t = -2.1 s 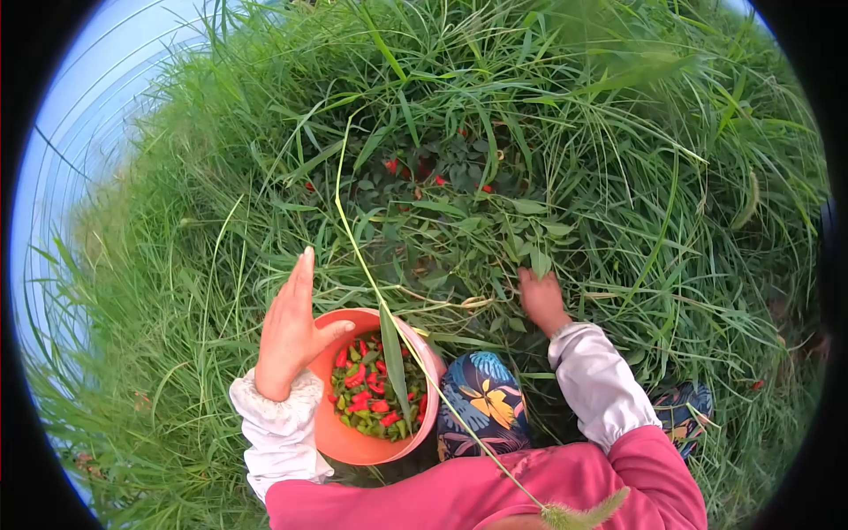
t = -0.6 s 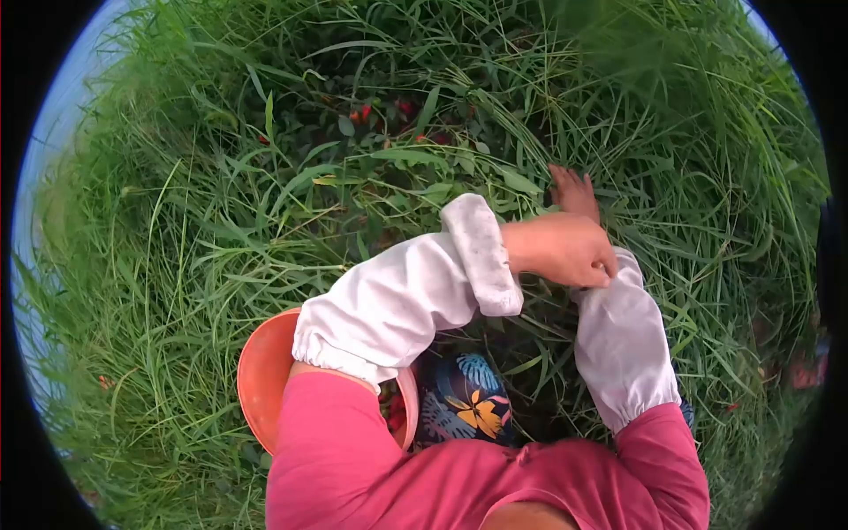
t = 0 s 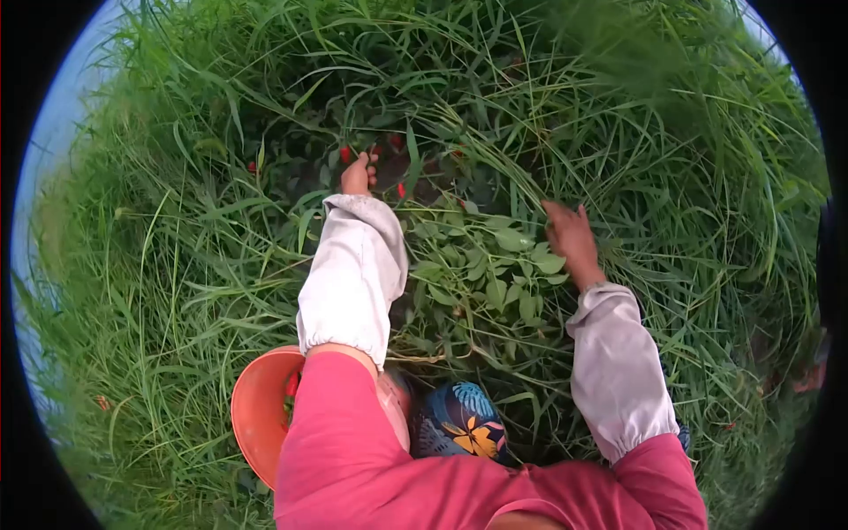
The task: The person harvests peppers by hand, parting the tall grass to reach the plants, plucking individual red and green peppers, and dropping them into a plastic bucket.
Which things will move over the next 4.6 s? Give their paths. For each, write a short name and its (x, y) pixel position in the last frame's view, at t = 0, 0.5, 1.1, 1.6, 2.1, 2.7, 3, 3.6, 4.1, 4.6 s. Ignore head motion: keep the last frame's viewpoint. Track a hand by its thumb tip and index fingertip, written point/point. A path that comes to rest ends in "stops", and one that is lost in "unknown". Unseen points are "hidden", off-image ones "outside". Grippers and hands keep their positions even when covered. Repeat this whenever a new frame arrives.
leafy pepper branch with red peppers: (371, 148) (396, 173) (424, 142) (568, 278) (606, 317) (601, 377) (600, 382) (565, 397) (590, 417) (585, 420)
red pepper: hidden hidden (423, 173) (519, 235) (532, 278) (514, 356) (498, 366) (467, 385) (468, 361) hidden
orange-red pepper: hidden hidden hidden (603, 218) (618, 254) (603, 307) (580, 324) (545, 348) (558, 377) (513, 353)
red pepper: (346, 155) (371, 192) (400, 226) (607, 313) (637, 356) (657, 398) (656, 403) (619, 424) (657, 448) (637, 450)
left hand: (366, 151)/(373, 157) (401, 212)/(387, 202) (432, 237)/(423, 236) (572, 375)/(570, 356) (561, 313)/(557, 276) (528, 345)/(524, 345) (523, 360)/(521, 358) (475, 382)/(473, 381) (501, 360)/(499, 351) (525, 359)/(527, 348)
right hand: (552, 229)/(547, 201) (553, 241)/(548, 206) (561, 247)/(576, 211) (582, 302)/(572, 294) (603, 343)/(596, 350) (618, 390)/(606, 395) (616, 395)/(603, 399) (578, 429)/(574, 435) (616, 451)/(606, 444) (604, 453)/(597, 452)

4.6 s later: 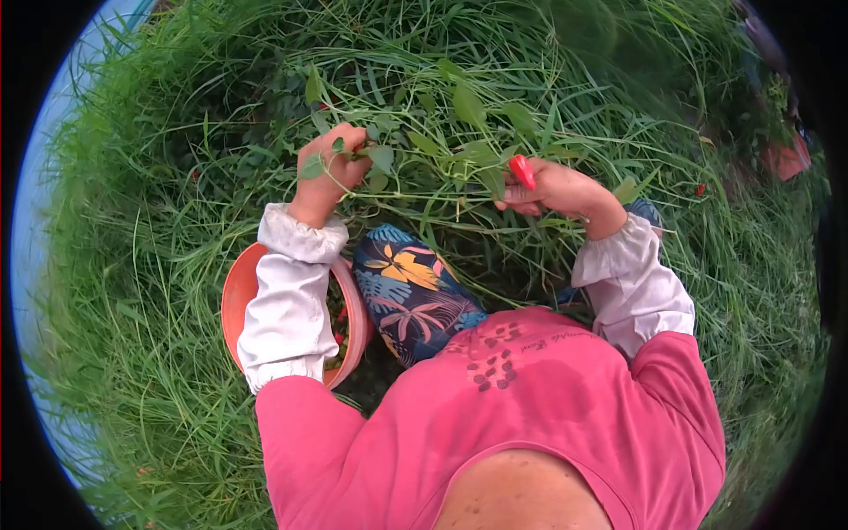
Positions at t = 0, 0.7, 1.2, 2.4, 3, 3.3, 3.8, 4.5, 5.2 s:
leafy pepper branch with red peppers: (437, 162) (441, 133) (441, 141) hidden hidden hidden hidden hidden hidden
red pepper: (522, 172) (455, 172) (474, 180) hidden hidden hidden hidden hidden hidden
green pepper: hidden hidden hidden hidden hidden hidden (264, 129) (223, 154) (233, 180)
left hand: (373, 151)/(370, 142) (478, 172)/(466, 159) (496, 185)/(489, 158) (269, 148)/(271, 142) (235, 141)/(239, 133) (273, 128)/(270, 129) (255, 124)/(261, 128) (221, 144)/(223, 133) (240, 179)/(234, 176)
right hand: (498, 197)/(499, 205) (485, 176)/(489, 174) (500, 162)/(506, 163) (599, 72)/(605, 67) (336, 155)/(325, 122) (368, 169)/(346, 152) (371, 175)/(350, 154) (379, 173)/(356, 156) (383, 174)/(361, 156)

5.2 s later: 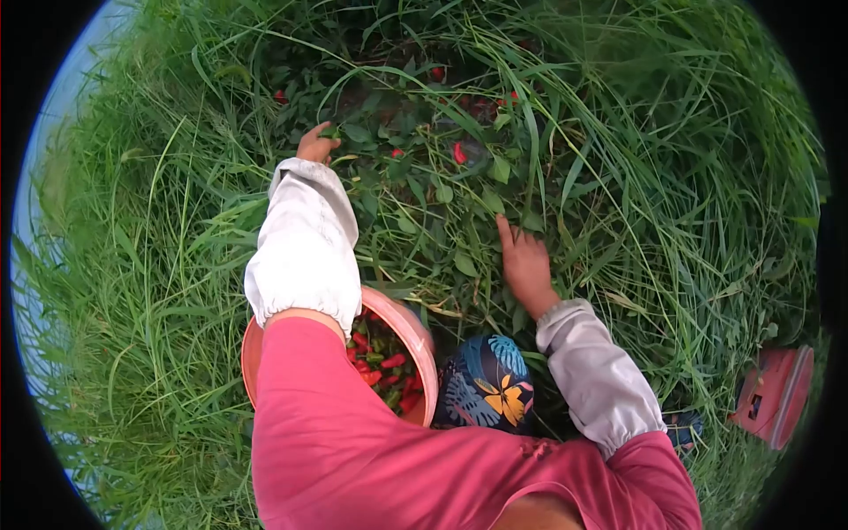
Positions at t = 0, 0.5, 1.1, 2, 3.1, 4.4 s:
left hand: (338, 138)/(331, 127) (365, 99)/(370, 101) (382, 134)/(381, 139) (413, 145)/(403, 148) (455, 150)/(454, 138) (323, 112)/(304, 97)

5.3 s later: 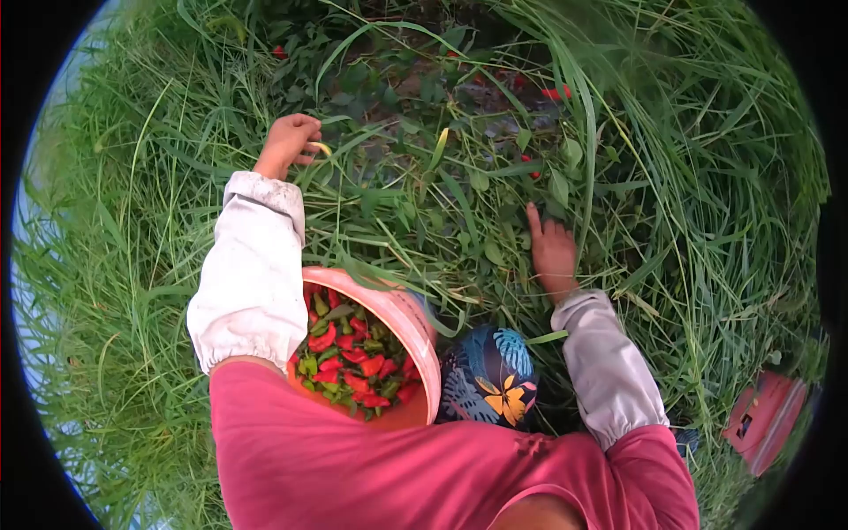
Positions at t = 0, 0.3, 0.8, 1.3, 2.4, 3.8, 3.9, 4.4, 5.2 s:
pepper plant with red and green peppers: (302, 60) (302, 60) (302, 60) (263, 75) (273, 44) (293, 50) (288, 52) (287, 28) (307, 43)
left hand: (323, 123)/(324, 127) (311, 117)/(313, 115) (318, 49)/(312, 37) (261, 105)/(255, 119) (271, 53)/(246, 65) (315, 81)/(307, 83) (311, 81)/(304, 85) (300, 68)/(277, 59) (296, 82)/(298, 85)
right hand: (545, 238)/(535, 204) (544, 238)/(533, 205) (543, 241)/(535, 207) (541, 239)/(531, 206) (540, 239)/(530, 205) (534, 237)/(529, 205) (533, 236)/(529, 204) (534, 234)/(527, 202) (513, 210)/(529, 176)

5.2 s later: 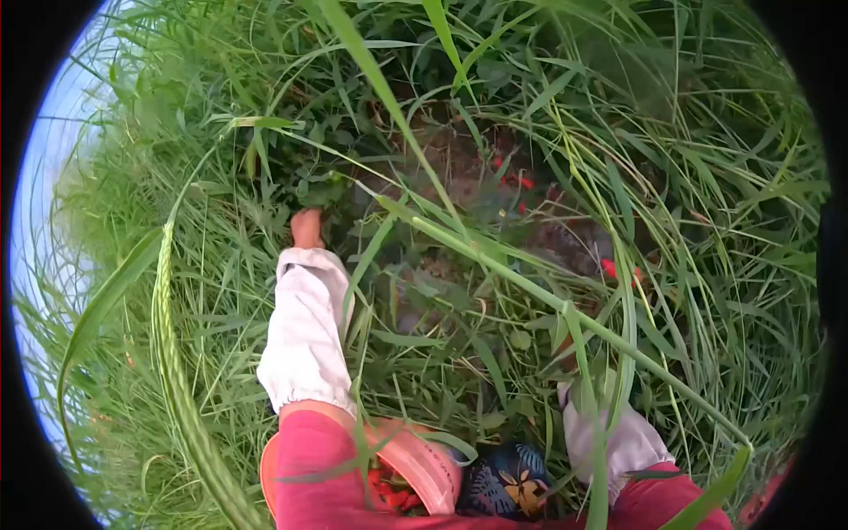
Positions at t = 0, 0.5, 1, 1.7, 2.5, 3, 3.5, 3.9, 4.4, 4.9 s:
pepper plant with red and green peppers: (318, 188) (299, 198) (297, 196) (312, 191) (417, 274) hidden (770, 461) hidden hidden hidden
left hand: (317, 206)/(321, 207) (323, 176)/(331, 181) (291, 177)/(298, 179) (316, 194)/(323, 194) (450, 290)/(463, 283) unknown
right hand: (550, 353)/(570, 318) (549, 382)/(566, 345) (550, 386)/(564, 349) (552, 381)/(565, 345) (542, 338)/(549, 300) (648, 511)/(653, 487) outside unknown

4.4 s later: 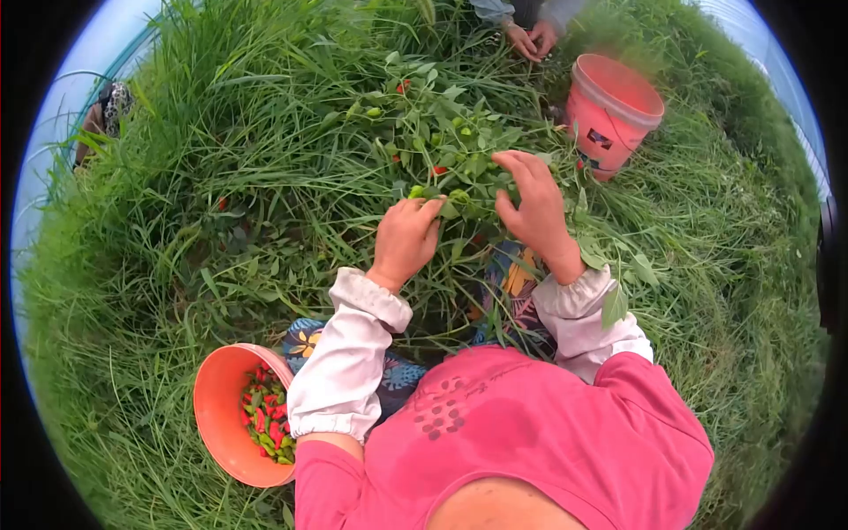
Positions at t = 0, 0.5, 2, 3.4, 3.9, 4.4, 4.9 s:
pepper plant with red and green peppers: (457, 152) (423, 135) (354, 210) (335, 228) (333, 232) (319, 247) (320, 241)
dark green pepper: hidden hidden (408, 187) (414, 205) (418, 202) (406, 216) (416, 187)
light green pepper: hidden hidden (371, 215) hidden hidden (219, 287) (221, 294)
left hand: (438, 223)/(446, 201) (361, 231)/(352, 201) (300, 242)/(299, 236) (250, 270)/(253, 268) (280, 275)/(279, 273) (222, 282)/(220, 276) (231, 284)/(231, 279)
right hand: (507, 188)/(511, 151) (414, 137)/(427, 109) (395, 200)/(389, 194) (405, 215)/(399, 209) (410, 212)/(403, 206) (397, 225)/(390, 218) (404, 200)/(397, 197)

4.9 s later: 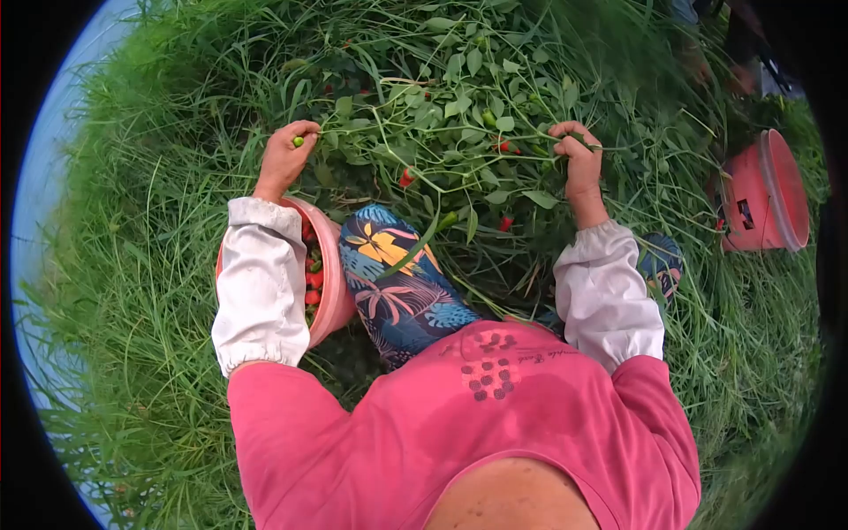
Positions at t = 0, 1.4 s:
pepper plant with red and green peppers: (444, 132) (493, 133)
dark green pepper: (580, 138) (597, 127)
left hand: (314, 134)/(317, 128) (433, 142)/(435, 130)
right hand: (560, 142)/(554, 135) (576, 133)/(573, 125)

